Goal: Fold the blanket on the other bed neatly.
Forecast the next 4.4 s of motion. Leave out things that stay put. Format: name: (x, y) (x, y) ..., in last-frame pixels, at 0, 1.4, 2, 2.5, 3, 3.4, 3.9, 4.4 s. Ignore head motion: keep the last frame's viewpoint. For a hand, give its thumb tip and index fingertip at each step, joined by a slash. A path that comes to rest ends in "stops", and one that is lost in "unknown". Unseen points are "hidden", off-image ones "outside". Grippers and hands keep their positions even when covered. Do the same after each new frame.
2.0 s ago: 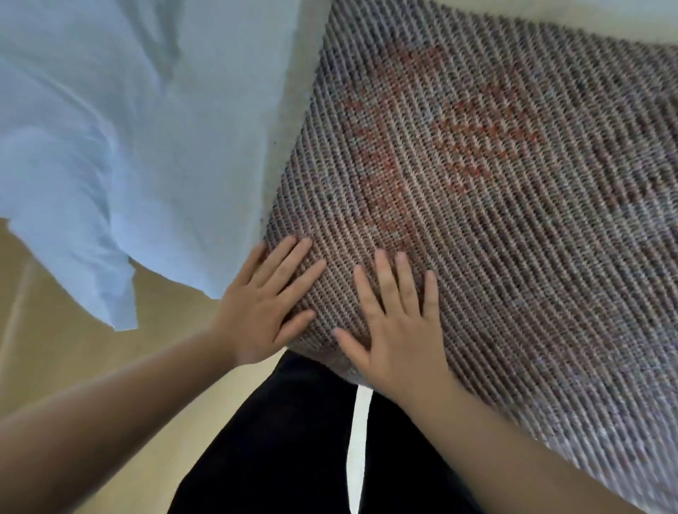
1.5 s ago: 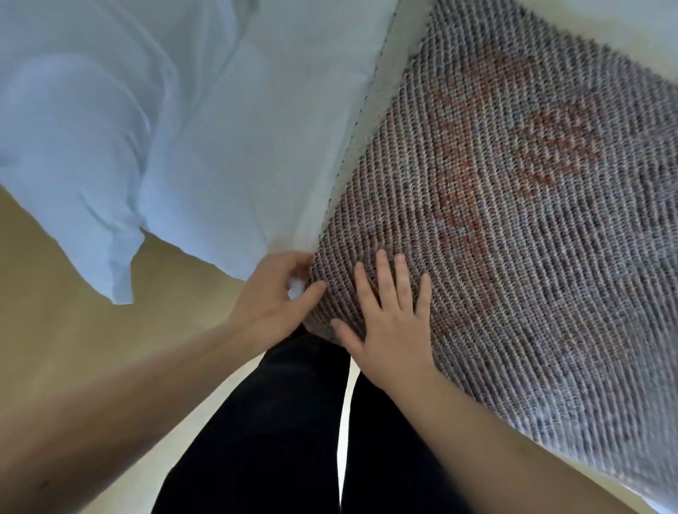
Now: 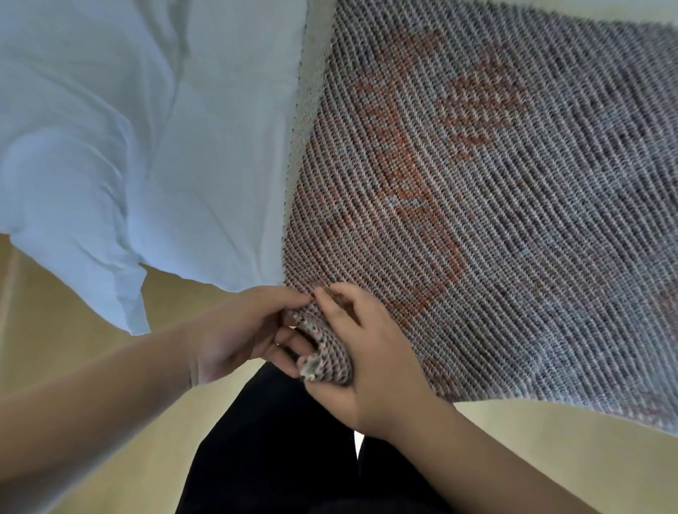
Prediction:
woven grey and orange tasselled blanket: (493, 217) outside outside outside outside outside outside outside
left hand: (313, 301)/(326, 328) outside outside outside outside (671, 444)/outside (625, 407)/(677, 383) (587, 427)/(572, 376)
right hand: (300, 367)/(319, 288) outside outside outside outside outside outside (650, 453)/(660, 423)

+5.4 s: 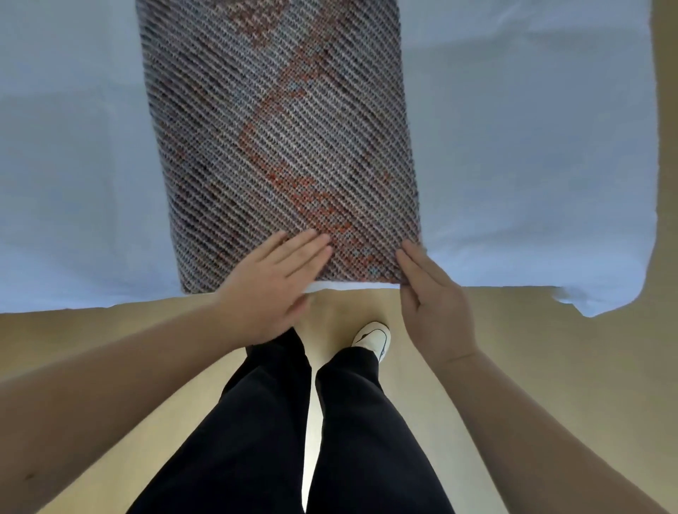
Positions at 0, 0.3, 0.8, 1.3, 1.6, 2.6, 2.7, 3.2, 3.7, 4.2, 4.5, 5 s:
woven grey and orange tasselled blanket: (286, 132) (288, 143) (284, 115) (268, 103) (275, 96) (282, 85) (281, 87) (282, 86) (297, 62) (294, 81) (294, 88) (288, 81)
left hand: (311, 291)/(323, 244) (403, 273)/(405, 242) (391, 261)/(388, 214) (347, 91)/(342, 34) outside outside outside outside outside outside outside outside
right hand: (409, 276)/(402, 249) (423, 272)/(420, 249) (418, 266)/(417, 247) (341, 92)/(367, 68) outside outside outside outside outside outside outside outside

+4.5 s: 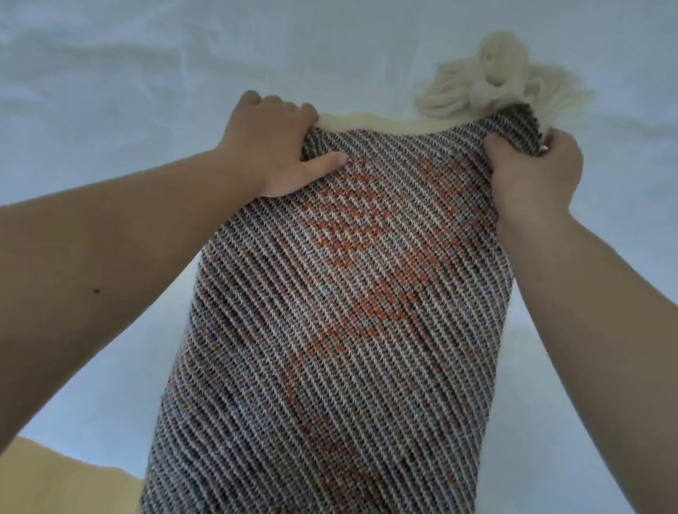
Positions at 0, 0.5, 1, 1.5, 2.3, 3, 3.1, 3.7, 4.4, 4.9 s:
woven grey and orange tasselled blanket: (339, 313) (332, 303) (335, 292) (326, 298) (271, 510) outside outside (290, 506) (297, 503) (266, 472)
left hand: (347, 153)/(302, 124) (314, 130)/(268, 106) (352, 136)/(326, 117) (353, 128)/(296, 132) (264, 412)/(222, 398) outside outside outside (226, 371)/(232, 367) (167, 347)/(172, 319)
right hand: (488, 128)/(512, 131) (337, 177)/(364, 127) (348, 169)/(390, 111) (346, 158)/(392, 146) (365, 418)/(381, 413) outside outside outside (225, 455)/(271, 370) (141, 408)/(192, 329)

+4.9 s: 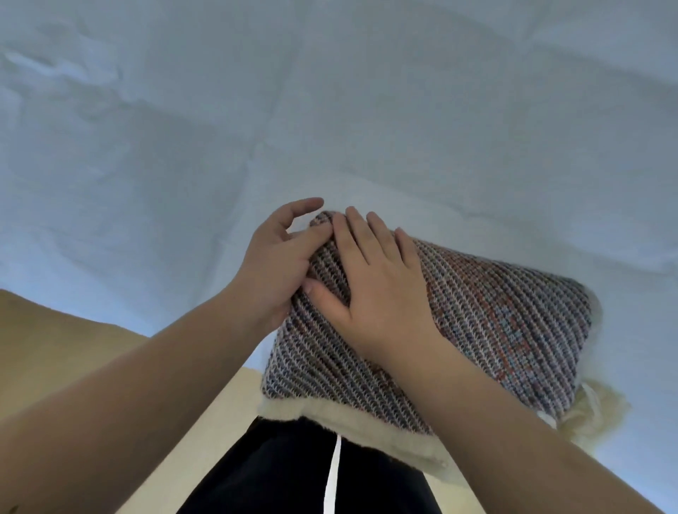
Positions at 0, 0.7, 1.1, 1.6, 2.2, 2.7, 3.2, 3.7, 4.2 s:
woven grey and orange tasselled blanket: (424, 334) (417, 307) (421, 307) (422, 314) (424, 312) (443, 328) (437, 338) (437, 338) (437, 343)
left hand: (327, 226)/(326, 205) (339, 197)/(336, 160) (341, 196)/(336, 168) (345, 183)/(351, 185) (335, 192)/(335, 185) (407, 239)/(404, 203) (475, 315)/(492, 260) (503, 323)/(518, 275) (508, 323)/(520, 281)
right hand: (311, 272)/(342, 217) (318, 252)/(354, 197) (318, 248)/(349, 200) (318, 253)/(354, 203) (315, 253)/(352, 200) (395, 264)/(404, 224) (481, 304)/(511, 269) (510, 323)/(542, 289) (526, 332)/(548, 296)

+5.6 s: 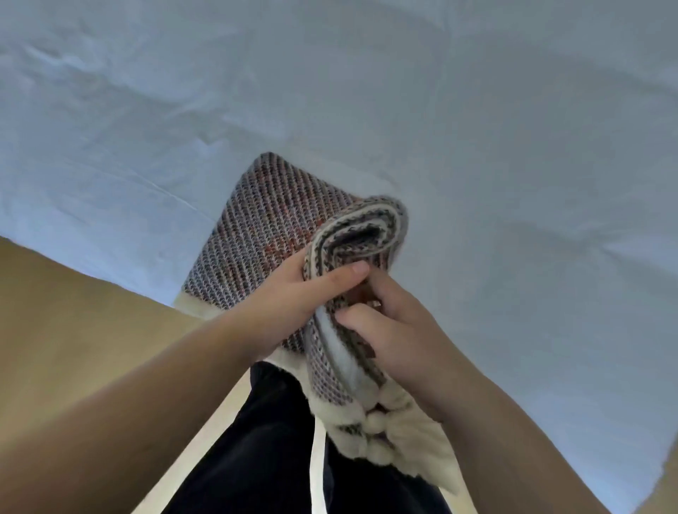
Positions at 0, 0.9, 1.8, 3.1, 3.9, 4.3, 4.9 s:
woven grey and orange tasselled blanket: (312, 281) (230, 241) (354, 280) (352, 286) (349, 275) (354, 275) (357, 286)
left hand: (367, 268)/(371, 259) (261, 201)/(272, 187) (447, 321)/(471, 269) (380, 352)/(390, 283) (306, 320)/(307, 258) (301, 287)/(306, 230) (341, 226)/(348, 189)
right hand: (339, 304)/(323, 270) (246, 212)/(273, 178) (463, 301)/(458, 268) (374, 329)/(405, 269) (327, 336)/(355, 270) (347, 290)/(378, 237) (368, 264)/(401, 223)

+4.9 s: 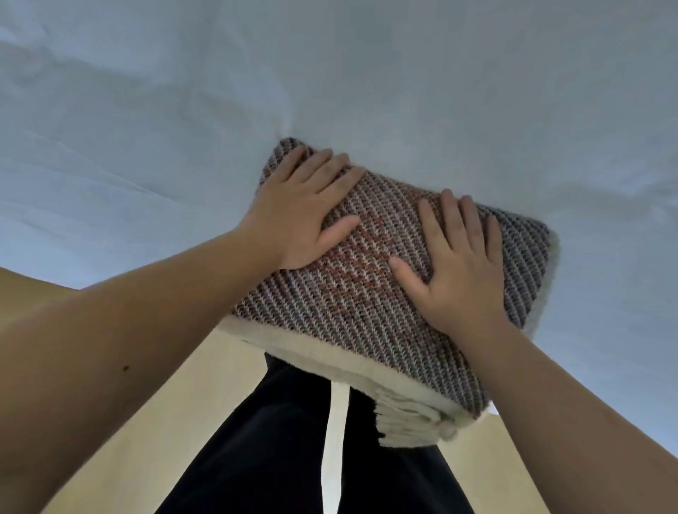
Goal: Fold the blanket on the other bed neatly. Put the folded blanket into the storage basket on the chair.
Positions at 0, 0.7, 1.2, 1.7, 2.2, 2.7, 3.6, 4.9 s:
woven grey and orange tasselled blanket: (387, 281) (382, 282) (367, 306) (161, 396) hidden hidden outside outside
left hand: (361, 214)/(361, 166) (324, 199)/(263, 165) (283, 257)/(271, 253) outside/(8, 318) unknown
right hand: (396, 253)/(427, 200) (483, 264)/(555, 247) (464, 310)/(479, 304) (360, 318)/(399, 294) unknown

